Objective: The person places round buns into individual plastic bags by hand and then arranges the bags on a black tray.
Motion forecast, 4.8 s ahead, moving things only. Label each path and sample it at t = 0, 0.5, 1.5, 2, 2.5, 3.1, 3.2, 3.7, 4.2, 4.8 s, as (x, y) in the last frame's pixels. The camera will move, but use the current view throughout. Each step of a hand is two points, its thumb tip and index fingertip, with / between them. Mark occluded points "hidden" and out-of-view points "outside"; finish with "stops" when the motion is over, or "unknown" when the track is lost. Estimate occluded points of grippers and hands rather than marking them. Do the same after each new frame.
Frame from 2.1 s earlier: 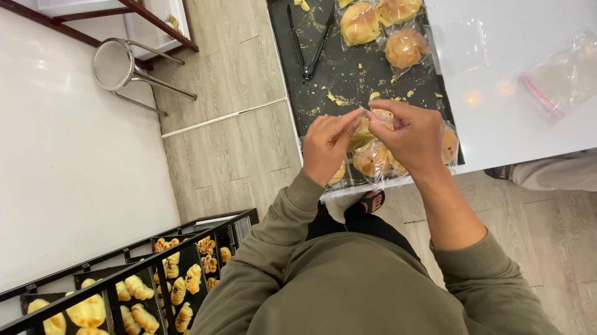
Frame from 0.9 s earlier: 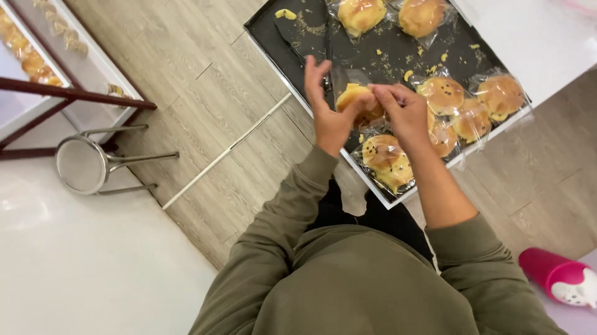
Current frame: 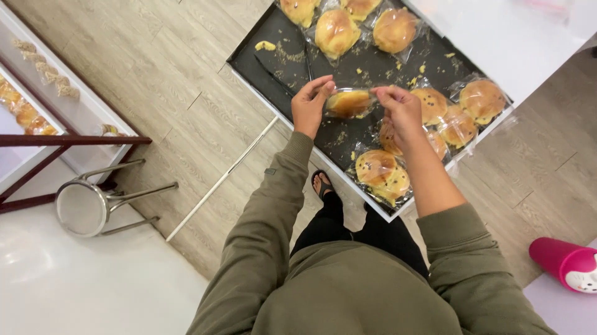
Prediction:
round bun in clear bag: (350, 101) (344, 117) (355, 136) (346, 132) (364, 48) stops
round bun in clear bag: (429, 105) (429, 105) (429, 105) (429, 105) (429, 105) (429, 105) (422, 99) (440, 109) (440, 113) (388, 83)
left hand: (334, 85)/(331, 77) (324, 96)/(311, 90) (330, 135)/(342, 133) (326, 126)/(326, 128) (361, 40)/(369, 26) (377, 98)/(392, 90) (391, 114)/(407, 108) (429, 95)/(431, 93) (422, 80)/(435, 81) (398, 62)/(408, 46)
right hand: (376, 87)/(372, 87) (374, 94)/(369, 104) (376, 123)/(379, 111) (361, 133)/(355, 121) (414, 48)/(424, 44) (450, 145)/(448, 149) (456, 145)/(454, 149) (477, 150)/(486, 137) (475, 109)/(473, 92) (417, 72)/(428, 50)

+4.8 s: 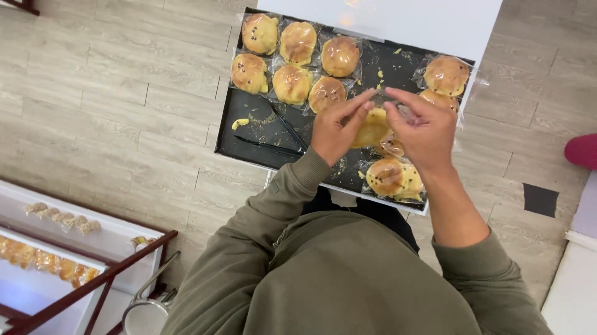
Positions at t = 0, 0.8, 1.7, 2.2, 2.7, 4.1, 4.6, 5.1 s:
round bun in clear bag: (370, 128) (352, 127) (339, 99) (336, 99) (347, 125) (312, 112) (320, 125) (319, 136)
left hand: (369, 106)/(371, 90) (346, 115)/(352, 99) (329, 91)/(325, 77) (324, 89)/(303, 59) (333, 115)/(329, 106) (301, 96)/(303, 93) (305, 106)/(309, 106) (300, 119)/(299, 120)
right hand: (389, 107)/(390, 90) (390, 84)/(387, 80) (377, 96)/(391, 89) (348, 104)/(354, 93) (363, 116)/(357, 110) (349, 124)/(357, 121) (344, 127)/(346, 129) (350, 136)/(348, 141)

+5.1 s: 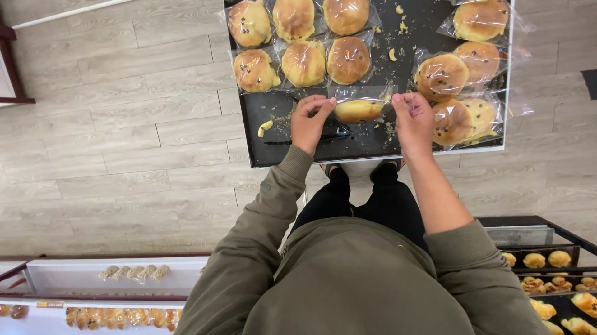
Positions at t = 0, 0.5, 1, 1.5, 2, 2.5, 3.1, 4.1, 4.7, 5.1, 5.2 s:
round bun in clear bag: (359, 110) (365, 95) (363, 102) (357, 101) (356, 100) (354, 100) (353, 99) (356, 101) (373, 96) outside outside
left hand: (333, 100)/(332, 102) (340, 98)/(338, 102) (343, 100)/(340, 108) (337, 99)/(332, 107) (332, 101)/(329, 109) (333, 97)/(332, 107) (332, 100)/(327, 111) (337, 98)/(333, 105) (362, 89)/(364, 77) outside (405, 29)/(412, 9)
right hand: (397, 96)/(396, 103) (402, 98)/(402, 105) (402, 96)/(395, 110) (390, 96)/(392, 114) (386, 87)/(397, 112) (382, 81)/(394, 100) (386, 78)/(383, 97) (364, 114)/(368, 89) (403, 92)/(401, 72) (596, 9)/(579, 8) outside/(585, 18)

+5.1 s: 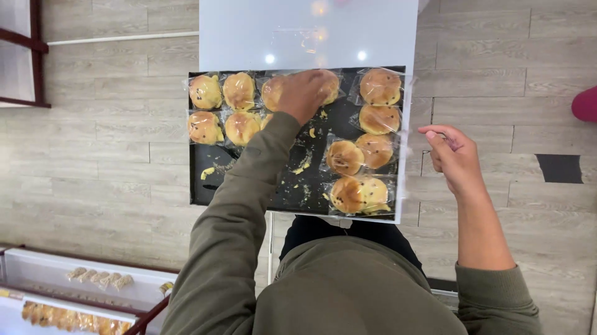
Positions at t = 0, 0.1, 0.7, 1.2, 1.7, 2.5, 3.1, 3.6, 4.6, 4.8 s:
round bun in clear bag: (381, 87) (381, 87) (379, 88) (392, 117) (309, 171) (266, 192) (274, 191) (285, 181) (264, 193) (264, 192)
left hand: (328, 90)/(330, 73) (332, 110)/(335, 98) (386, 113)/(389, 96) (374, 94)/(382, 88) (285, 171)/(283, 137) (240, 178)/(247, 168) (259, 173)/(263, 161) (262, 169)/(264, 155) (274, 184)/(268, 173) (278, 186)/(274, 175)
right hand: (430, 133)/(422, 129) (442, 138)/(434, 135) (457, 118)/(449, 117) (418, 120)/(426, 93) (337, 153)/(343, 142) (298, 178)/(297, 174) (287, 177)/(291, 170) (313, 168)/(314, 169) (278, 181)/(282, 171) (273, 183)/(271, 179)

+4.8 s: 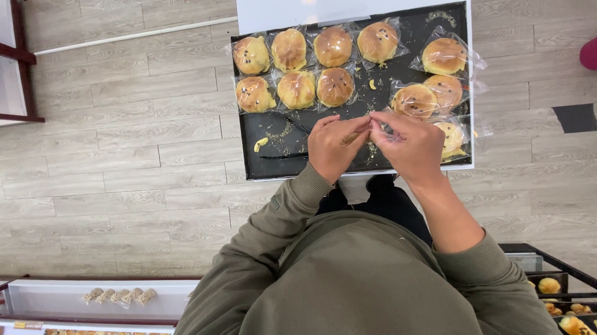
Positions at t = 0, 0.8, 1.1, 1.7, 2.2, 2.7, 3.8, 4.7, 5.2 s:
round bun in clear bag: (356, 138) (357, 133) (359, 106) (368, 123) (368, 111) (375, 123) (363, 117) (360, 121) (357, 119)
left hand: (370, 130)/(367, 117) (347, 119)/(342, 114) (366, 121)/(358, 116) (352, 102)/(352, 90) (350, 101)/(349, 98) (362, 136)/(347, 104) (344, 105)/(351, 100) (339, 117)/(341, 112) (338, 122)/(325, 111)
right hand: (374, 121)/(374, 116) (468, 108)/(471, 106) (351, 141)/(367, 109) (390, 109)/(381, 106) (400, 103)/(392, 101) (401, 121)/(396, 120) (391, 110)/(383, 112) (388, 124)/(382, 123) (385, 126)/(379, 128)

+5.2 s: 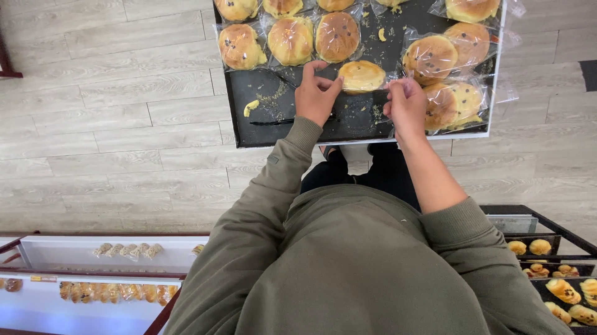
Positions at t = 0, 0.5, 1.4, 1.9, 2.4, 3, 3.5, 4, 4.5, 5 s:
round bun in clear bag: (361, 76) (361, 75) (375, 44) (388, 24) stops
round bun in clear bag: (472, 7) (472, 7) (472, 7) (472, 7) (456, 2) outside outside outside outside (525, 20)
left hand: (339, 79)/(323, 66) (337, 75)/(321, 69) (362, 30)/(366, 43) (462, 26)/(481, 5) (444, 33)/(447, 16) outside outside outside outside (521, 33)/(492, 29)
right hand: (393, 85)/(386, 87) (386, 74)/(390, 80) (439, 101)/(427, 102) outside outside outside outside outside outside outside

